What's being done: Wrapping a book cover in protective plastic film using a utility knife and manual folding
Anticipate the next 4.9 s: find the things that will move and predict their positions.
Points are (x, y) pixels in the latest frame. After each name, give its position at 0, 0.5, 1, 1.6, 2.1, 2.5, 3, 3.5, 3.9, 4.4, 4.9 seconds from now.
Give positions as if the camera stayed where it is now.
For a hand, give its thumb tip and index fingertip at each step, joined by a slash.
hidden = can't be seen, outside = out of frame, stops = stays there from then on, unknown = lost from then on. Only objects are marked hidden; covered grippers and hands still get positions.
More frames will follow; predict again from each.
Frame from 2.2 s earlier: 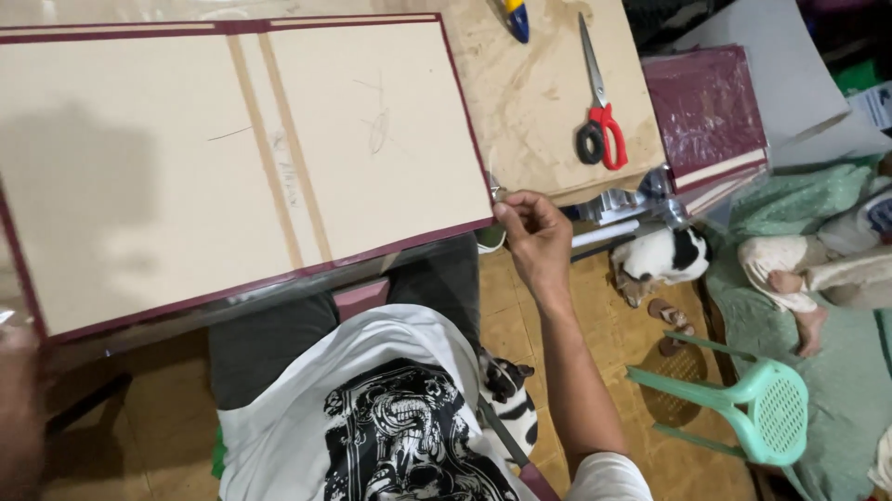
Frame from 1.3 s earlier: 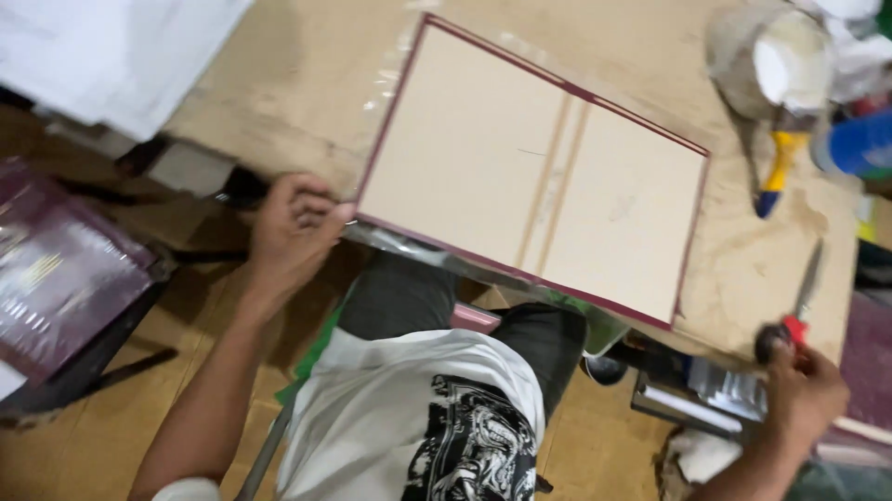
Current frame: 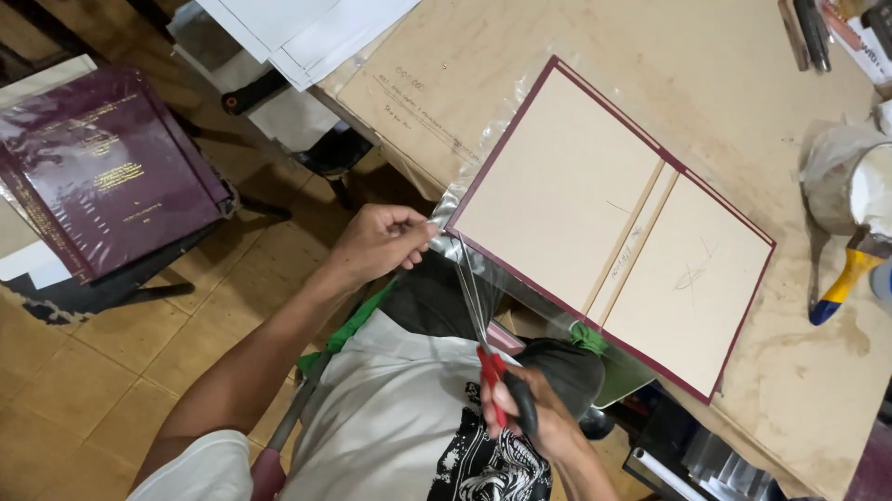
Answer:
maroon book cover with clear plastic film: (624, 239) (623, 234) (622, 235) (634, 236) (634, 236) (634, 236) (642, 251) (649, 253) (643, 250) stops
red and black scissors: (486, 355) (460, 325) (457, 330) (684, 495) outside outside (709, 492) (698, 482) (687, 475) stops
left hand: (435, 229)/(437, 234) (432, 230)/(435, 236) (431, 231)/(435, 235) (505, 297)/(485, 312) (602, 349)/(598, 352) (571, 345)/(573, 348) (668, 409)/(636, 419) (676, 412)/(638, 417) (673, 410)/(632, 411) (676, 410)/(633, 415) (675, 413)/(635, 418)
right hand: (500, 397)/(482, 403) (463, 367)/(460, 371) (445, 369)/(455, 377) outside outside outside/(597, 497) (652, 495)/(591, 477) (641, 480)/(586, 464) (622, 470)/(586, 470) (621, 475)/(585, 473) (621, 475)/(586, 478)

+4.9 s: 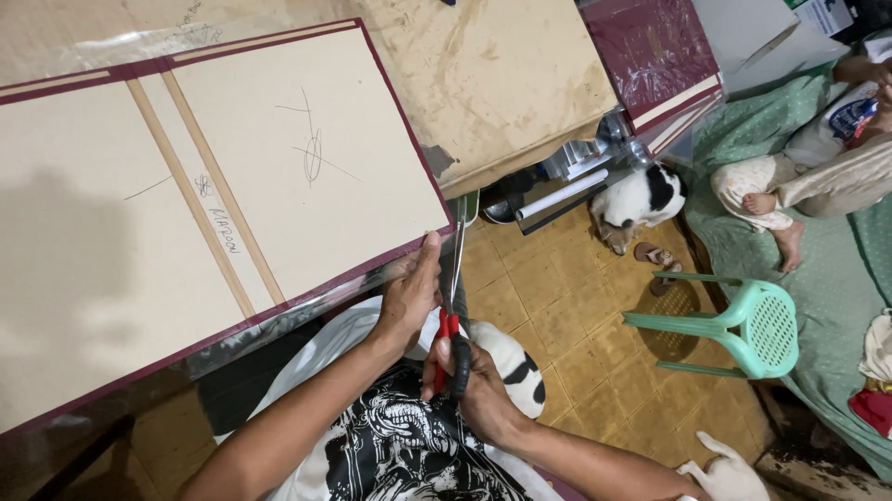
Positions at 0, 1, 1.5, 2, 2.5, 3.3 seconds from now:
red and black scissors: (449, 319) (515, 336) (551, 113) (532, 65) stops
left hand: (437, 237)/(423, 277) (454, 221)/(449, 216) (377, 330)/(408, 348) (263, 336)/(306, 300) (254, 296)/(300, 229) (269, 370)/(285, 376)
right hand: (441, 347)/(430, 377) (519, 366)/(508, 362) (551, 142)/(566, 137) (503, 127)/(493, 99) (322, 290)/(299, 279) (314, 346)/(287, 319)

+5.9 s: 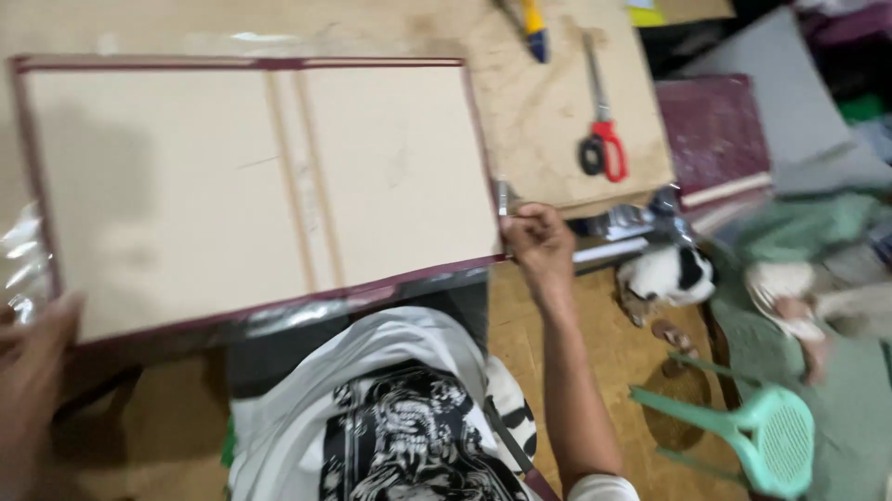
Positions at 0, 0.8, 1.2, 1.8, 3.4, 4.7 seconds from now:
maroon book cover with clear plastic film: (295, 181) (270, 138) stops
yellow and blue glue brush: (531, 19) (531, 19) (531, 19) (531, 19) hidden (526, 239)
left hand: (76, 293)/(40, 290) (20, 186)/outside (41, 190)/outside (49, 197)/outside (388, 207)/(331, 139) (414, 200)/(335, 115)
right hand: (508, 220)/(518, 213) (493, 144)/(503, 129) (501, 145)/(510, 132) (502, 148)/(513, 136) unknown

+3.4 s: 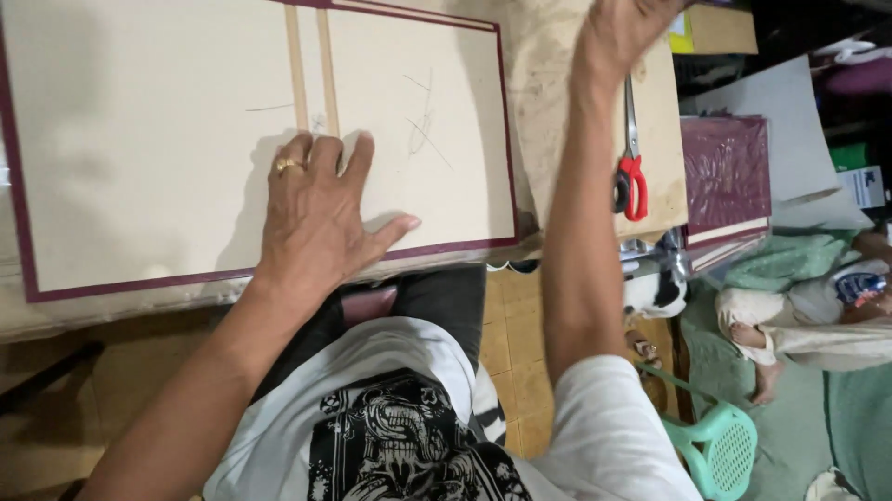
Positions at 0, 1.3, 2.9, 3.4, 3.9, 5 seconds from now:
yellow and blue glue brush: hidden (560, 276) (577, 346) (576, 349) (570, 342) (482, 308)
left hand: (416, 221)/(361, 141) (441, 215)/(366, 114) unknown

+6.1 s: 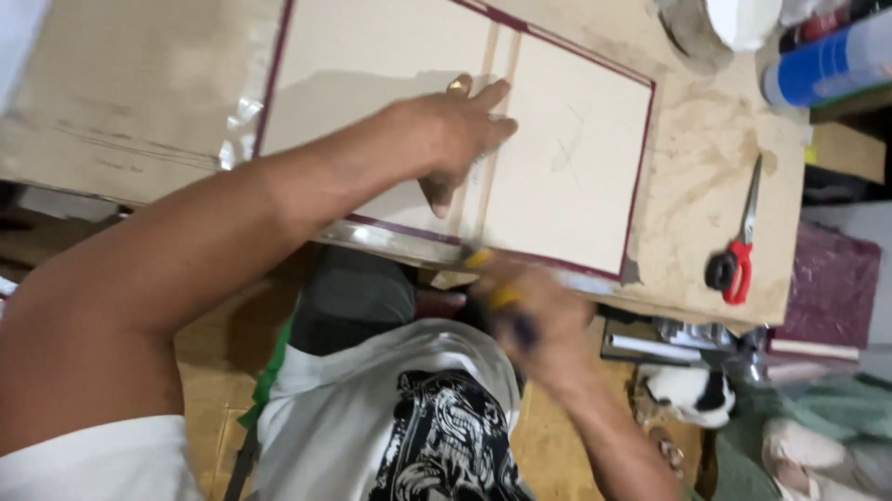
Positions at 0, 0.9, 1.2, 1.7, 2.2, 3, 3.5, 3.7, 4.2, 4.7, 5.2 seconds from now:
yellow and blue glue brush: (498, 292) (294, 317) (249, 320) (273, 253) (236, 383) (378, 305) (482, 304) (537, 335) (546, 343) (635, 309) (644, 350)
left hand: (433, 214)/(513, 121) (402, 202)/(427, 137) (399, 198)/(430, 115) (393, 203)/(422, 96) (396, 206)/(418, 86) (398, 206)/(419, 82) (395, 202)/(419, 79) (397, 196)/(419, 74) (499, 235)/(502, 138) (525, 240)/(515, 131) (527, 241)/(517, 126)
right hand: (505, 301)/(486, 301) (332, 327)/(321, 312) (278, 330)/(280, 320) (282, 286)/(272, 289) (291, 367)/(249, 348) (384, 323)/(382, 308) (482, 317)/(469, 299) (527, 361)/(517, 353) (528, 345)/(528, 327) (592, 312)/(592, 305) (605, 356)/(608, 336)

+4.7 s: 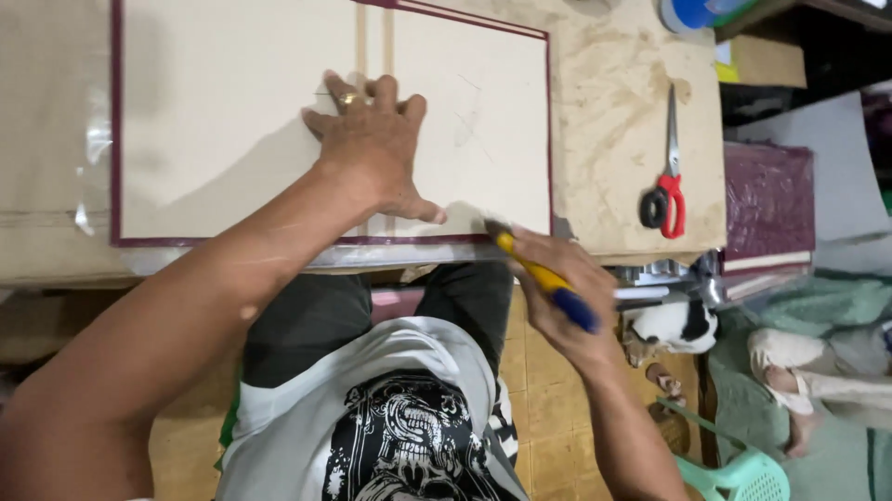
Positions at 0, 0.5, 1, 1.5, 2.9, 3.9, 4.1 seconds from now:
yellow and blue glue brush: (539, 274) (555, 314) (622, 277) (461, 352) (637, 47) stops
left hand: (442, 224)/(407, 114) (443, 225)/(407, 108) (442, 224)/(404, 107) (441, 224)/(406, 106) (406, 248)/(408, 223) (483, 247)/(465, 165) (480, 237)/(466, 169)
right hand: (509, 284)/(507, 278) (532, 325)/(527, 305) (582, 274)/(590, 259) (484, 350)/(451, 347) (589, 208)/(586, 191) (507, 234)/(499, 181) (506, 230)/(498, 182)

